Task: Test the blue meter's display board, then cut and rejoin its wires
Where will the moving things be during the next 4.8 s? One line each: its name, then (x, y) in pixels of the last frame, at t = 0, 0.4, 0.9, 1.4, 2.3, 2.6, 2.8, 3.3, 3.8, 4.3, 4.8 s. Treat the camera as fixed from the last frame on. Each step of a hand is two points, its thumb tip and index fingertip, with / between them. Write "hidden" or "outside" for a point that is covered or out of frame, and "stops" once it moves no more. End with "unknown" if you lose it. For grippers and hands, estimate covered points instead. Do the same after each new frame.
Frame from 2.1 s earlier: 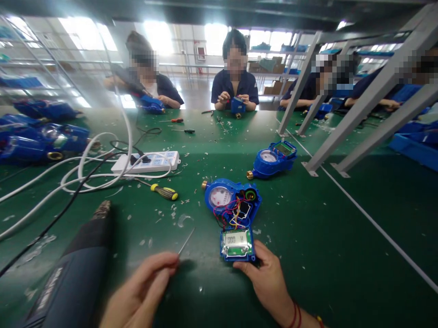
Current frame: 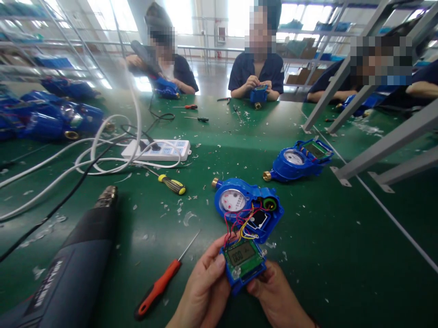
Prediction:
LCD display board in blue frame: (244, 263) (244, 265) (244, 262) (244, 263) (244, 260) (248, 255) (251, 259) (253, 262) (251, 263) (249, 267) (249, 262)
left hand: (226, 255)/(233, 235) (224, 258)/(232, 241) (214, 245)/(224, 242) (230, 244)/(232, 258) (227, 241)/(231, 250) (229, 244)/(234, 232) (233, 253)/(240, 240) (234, 258)/(238, 249) (227, 247)/(235, 260) (234, 257)/(231, 279) (228, 247)/(226, 271)
right hand: (248, 287)/(237, 267) (243, 294)/(234, 274) (239, 286)/(236, 262) (237, 281)/(236, 264) (238, 277)/(239, 262) (257, 267)/(243, 249) (260, 254)/(243, 250) (257, 260)/(243, 248) (252, 268)/(244, 247) (247, 279)/(248, 254) (243, 275)/(246, 250)

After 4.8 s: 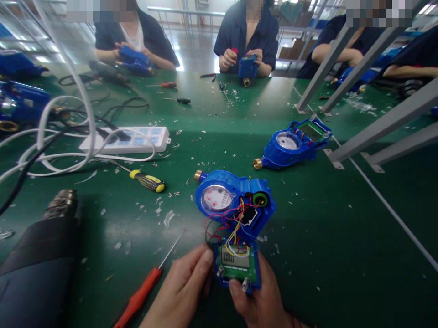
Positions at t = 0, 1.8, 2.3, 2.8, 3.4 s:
LCD display board in blue frame: (237, 265) hidden (246, 271) (238, 270) (232, 269)

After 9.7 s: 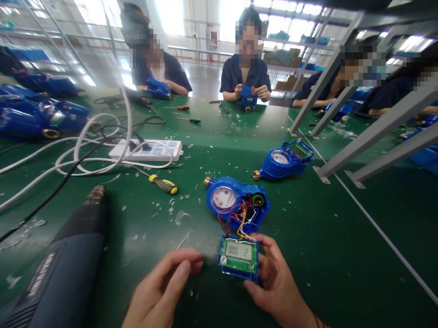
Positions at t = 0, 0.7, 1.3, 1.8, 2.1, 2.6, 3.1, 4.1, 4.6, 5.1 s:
left hand: (191, 266)/(192, 256) (227, 235)/(226, 240) (216, 227)/(224, 234) (222, 236)/(226, 235) (223, 237)/(224, 238) (219, 235)/(226, 230) (230, 250)/(239, 239) (225, 250)/(233, 247) (210, 236)/(224, 247) (231, 255)/(226, 247)
right hand: (244, 284)/(253, 241) (241, 281)/(251, 243) (241, 277)/(253, 241) (248, 281)/(253, 239) (248, 279)/(250, 240) (258, 274)/(250, 235) (262, 262)/(245, 233) (253, 267)/(243, 231) (255, 271)/(245, 231) (256, 264)/(243, 235)

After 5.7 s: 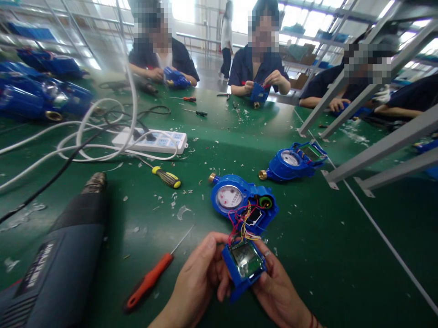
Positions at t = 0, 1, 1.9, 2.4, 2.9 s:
left hand: (216, 239)/(232, 243) (226, 247)/(223, 268) (224, 246)/(230, 243) (233, 244)/(231, 251) (227, 243)/(233, 233)
right hand: (263, 276)/(247, 236) (245, 292)/(259, 239) (240, 290)/(258, 243) (241, 287)/(256, 243) (256, 284)/(256, 235)

